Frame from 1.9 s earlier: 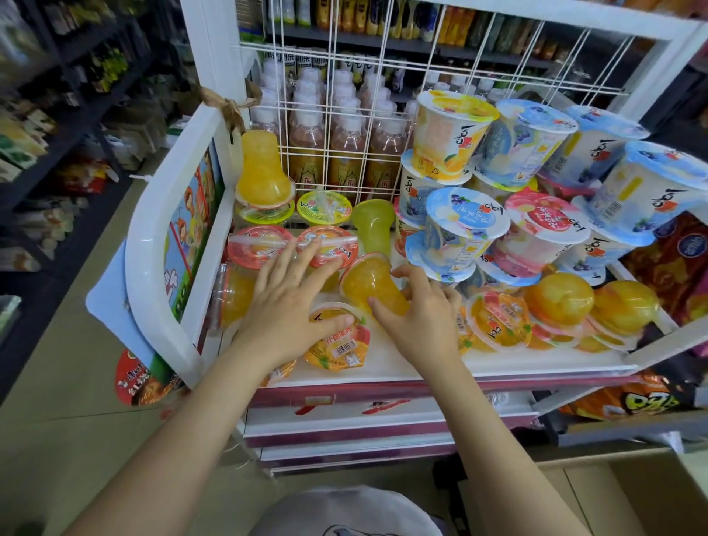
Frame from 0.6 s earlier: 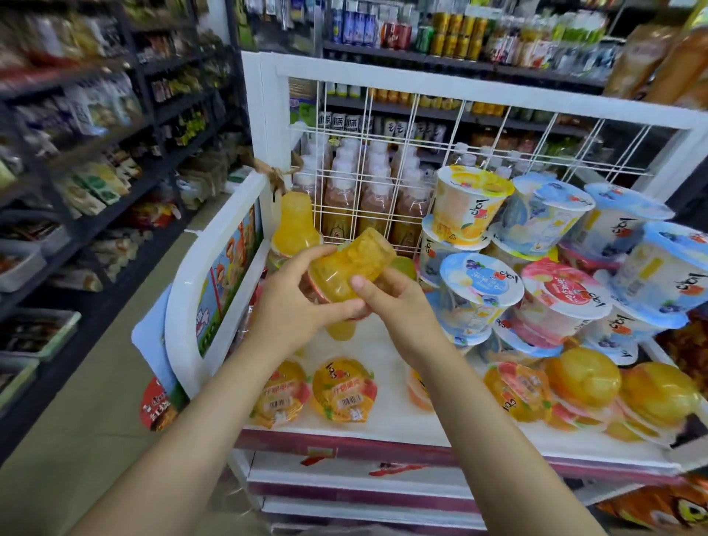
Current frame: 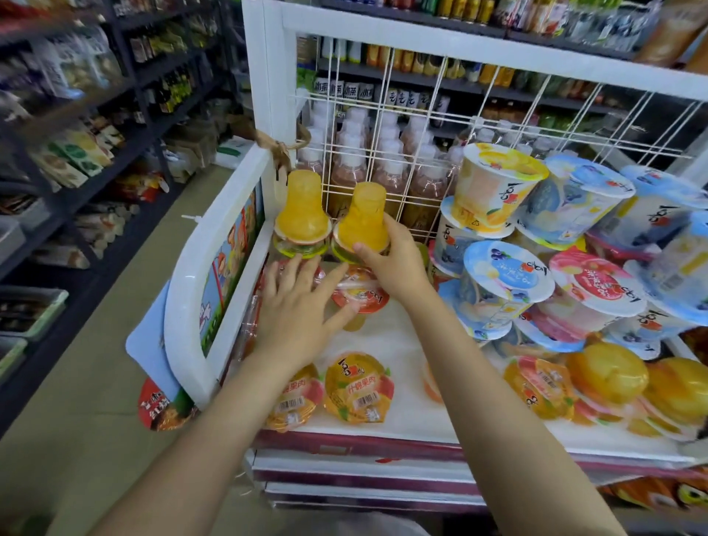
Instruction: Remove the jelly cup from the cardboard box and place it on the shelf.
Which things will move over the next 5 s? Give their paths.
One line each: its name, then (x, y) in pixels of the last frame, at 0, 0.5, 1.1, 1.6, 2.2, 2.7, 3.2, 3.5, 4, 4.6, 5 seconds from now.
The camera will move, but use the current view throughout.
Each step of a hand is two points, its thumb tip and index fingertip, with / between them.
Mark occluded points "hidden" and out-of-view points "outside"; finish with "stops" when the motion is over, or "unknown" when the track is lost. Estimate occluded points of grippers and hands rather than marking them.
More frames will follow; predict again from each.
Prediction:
tall green jelly cup: (407, 263) (401, 261) (405, 259) (403, 265) (401, 308) (403, 330) (410, 332) (414, 338) (418, 313) (337, 281) (298, 249)
left hand: (356, 297)/(343, 259) (353, 299)/(347, 263) (352, 301)/(345, 265) (355, 302)/(344, 265) (362, 306)/(344, 264) (363, 306)/(347, 261) (390, 365)/(374, 281) (394, 367)/(376, 282) (403, 359)/(384, 265) (359, 325)/(317, 256) (331, 336)/(275, 280)
right hand: (351, 243)/(368, 214) (373, 258)/(405, 250) (374, 252)/(375, 264) (371, 261)/(364, 280) (368, 316)/(396, 291) (393, 317)/(421, 284) (404, 308)/(442, 306) (426, 327)/(440, 313) (434, 306)/(437, 289) (333, 301)/(336, 284) (288, 264)/(303, 248)

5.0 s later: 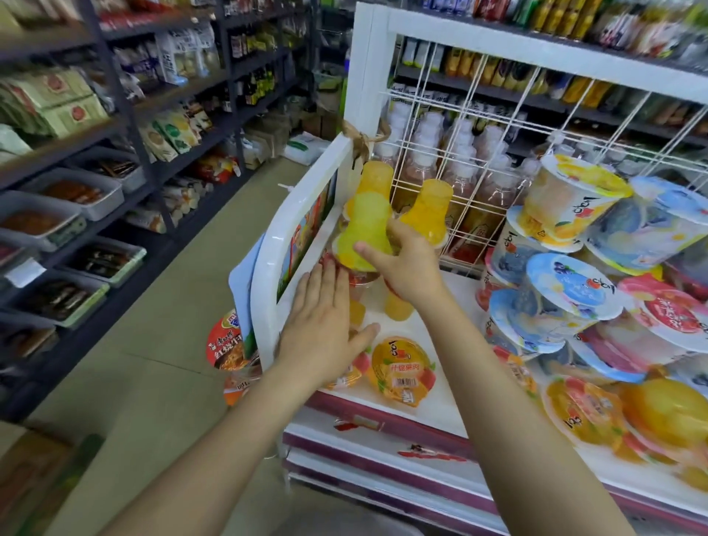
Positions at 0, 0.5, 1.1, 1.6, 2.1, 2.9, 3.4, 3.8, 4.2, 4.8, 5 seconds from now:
tall orange jelly cup: (336, 308) (336, 308) (336, 308) (336, 308) (336, 308) (336, 308) (336, 308) (336, 308) (327, 308) (366, 329) (408, 297)
round orange fruit jelly cup: (350, 370) (350, 370) (353, 363) (348, 351) (398, 345) (401, 366) (421, 350) (427, 350) stops
round orange fruit jelly cup: (402, 370) (402, 370) (400, 367) (412, 358) (427, 352) (418, 347) (438, 331) (452, 335) stops
left hand: (381, 316)/(338, 257) (370, 314)/(338, 262) (375, 362)/(369, 337) (382, 367)/(367, 332) (441, 333)/(432, 309) (402, 383)/(399, 327) (422, 362)/(418, 314) (380, 350)/(376, 334) (324, 374)/(331, 374) (378, 364)/(355, 300) (424, 344)/(390, 261)
right hand: (353, 244)/(367, 233) (356, 262)/(379, 227) (386, 385)/(395, 326) (393, 383)/(404, 328) (401, 385)/(420, 319) (408, 372)/(431, 309) (426, 367)/(454, 301) (435, 347)/(456, 309) (328, 334)/(343, 291) (357, 312)/(377, 297) (403, 278)/(412, 254)

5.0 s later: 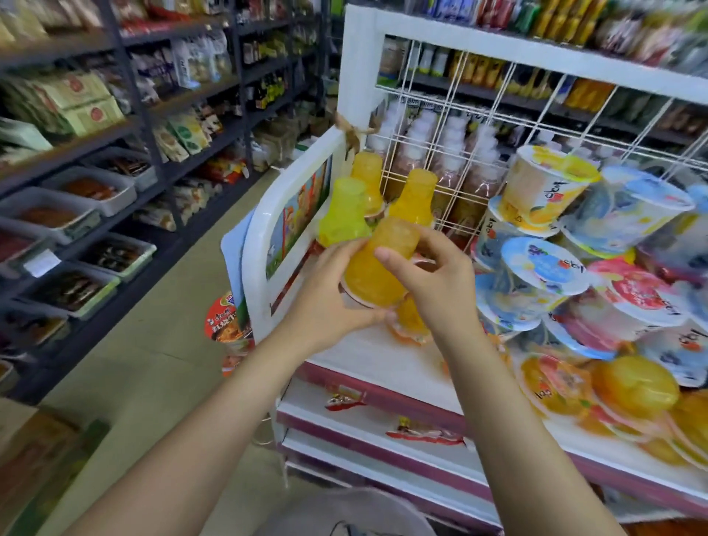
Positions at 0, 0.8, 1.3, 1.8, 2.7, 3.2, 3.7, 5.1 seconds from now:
tall orange jelly cup: (382, 264) (406, 236) stops
round orange fruit jelly cup: (412, 330) (412, 330) (412, 330) (412, 330) (383, 329) (337, 319) (326, 311) (325, 312)
round orange fruit jelly cup: (412, 314) (412, 314) (412, 314) (412, 314) (390, 301) (339, 290) (327, 282) (326, 284)
round orange fruit jelly cup: (553, 385) (553, 385) (553, 385) (553, 385) (553, 385) (553, 385) (553, 385) (510, 380)
left hand: (398, 310)/(372, 239) (394, 287)/(385, 260) (395, 299)/(379, 245) (395, 300)/(381, 244) (364, 333)/(365, 300) (319, 336)/(316, 297) (324, 341)/(310, 285) (464, 378)/(424, 319)
right hand: (379, 249)/(389, 230) (391, 233)/(407, 226) (397, 255)/(423, 230) (401, 256)/(432, 230) (371, 343)/(406, 282) (332, 329)/(360, 288) (324, 320)/(346, 276) (484, 400)/(506, 359)

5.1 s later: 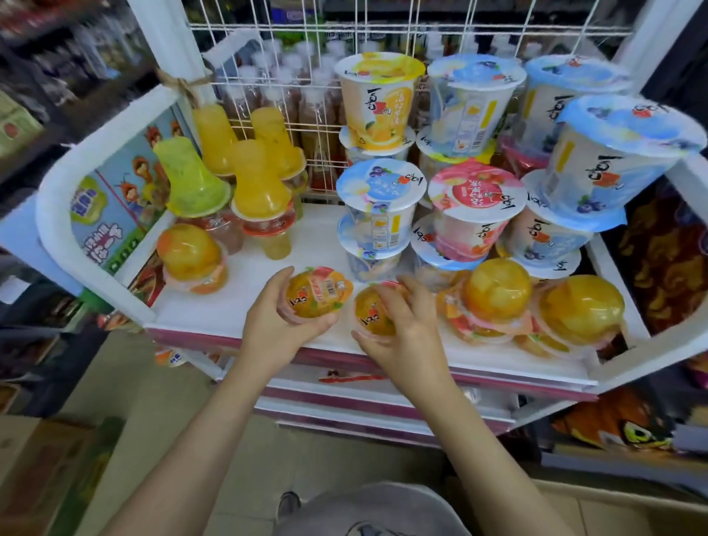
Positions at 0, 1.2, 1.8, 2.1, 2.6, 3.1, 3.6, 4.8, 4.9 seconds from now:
round orange fruit jelly cup: (315, 294) (286, 315) (254, 297) (241, 291) (248, 286) (254, 285) stops
round orange fruit jelly cup: (378, 309) (304, 287) (261, 270) (245, 263) (248, 257) stops
stacked pair of round orange jelly cups: (490, 301) (490, 301) (490, 301) (490, 301) (490, 301) (490, 301) (491, 298) (328, 288) (323, 284)
left hand: (334, 316)/(296, 267) (319, 332)/(304, 271) (251, 309)/(237, 274) (235, 310)/(222, 271) (238, 310)/(223, 263) (346, 315)/(355, 303) (476, 335)/(475, 279) (288, 306)/(288, 295) (259, 300)/(266, 305)
right hand: (355, 333)/(374, 289) (297, 316)/(323, 266) (264, 308)/(285, 264) (249, 298)/(265, 258) (258, 289)/(274, 253) (398, 307)/(401, 291) (469, 335)/(528, 302) (310, 317)/(347, 276) (304, 313)/(340, 273)

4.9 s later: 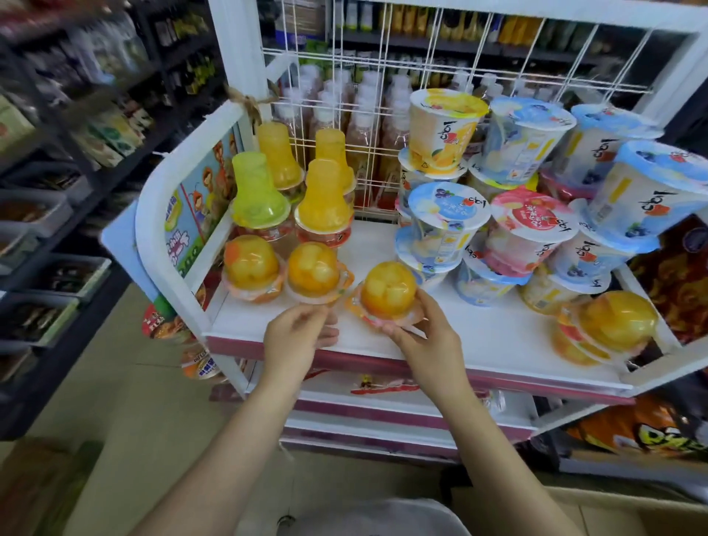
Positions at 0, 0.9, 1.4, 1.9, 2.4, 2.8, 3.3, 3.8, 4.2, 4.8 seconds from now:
round orange fruit jelly cup: (257, 291) (257, 291) (257, 291) (253, 288) (253, 289) (251, 291) (247, 299) stops
round orange fruit jelly cup: (316, 296) (313, 296) (312, 298) (311, 296) (310, 296) (309, 295) (305, 303) stops
stacked pair of round orange jelly cups: (388, 295) (379, 282) (378, 284) (378, 284) (378, 284) (378, 284) (378, 284) (376, 284) (377, 282) (377, 295)
left hand: (324, 309)/(330, 315) (310, 301)/(318, 310) (284, 297)/(293, 309) (255, 291)/(263, 299) (258, 292)/(263, 300) (254, 297)/(260, 307) (245, 304)/(251, 315) (307, 308)/(316, 319) (311, 310)/(321, 320) (311, 310)/(321, 322)
right hand: (378, 322)/(403, 285) (370, 308)/(401, 267) (376, 312)/(402, 308) (308, 297)/(299, 310) (300, 296)/(291, 312) (297, 299)/(289, 307) (293, 310)/(285, 318) (369, 305)/(354, 318) (364, 304)/(348, 312) (367, 318)/(351, 327)

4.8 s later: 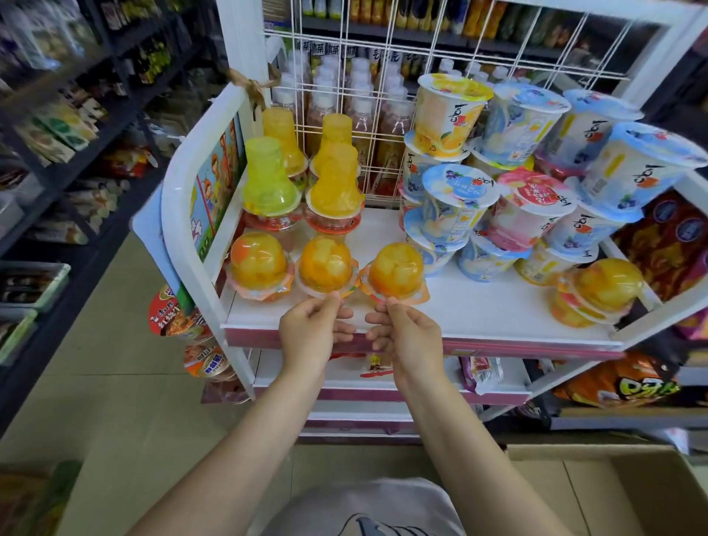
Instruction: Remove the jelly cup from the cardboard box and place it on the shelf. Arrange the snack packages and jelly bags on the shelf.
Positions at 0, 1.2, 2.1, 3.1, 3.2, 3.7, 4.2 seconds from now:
stacked pair of round orange jelly cups: (597, 292) (584, 290) (460, 285) (449, 281) stops
left hand: (333, 294)/(343, 305) (584, 308)/(579, 273) (453, 325)/(449, 288) (405, 294)/(415, 304) (413, 297)/(421, 308) (395, 405)/(374, 383) (379, 389)/(365, 374)
right hand: (389, 298)/(374, 308) (584, 311)/(631, 288) (460, 304)/(488, 265) (447, 304)/(471, 266) (449, 317)/(479, 274) (429, 411)/(438, 392) (390, 389)/(410, 383)

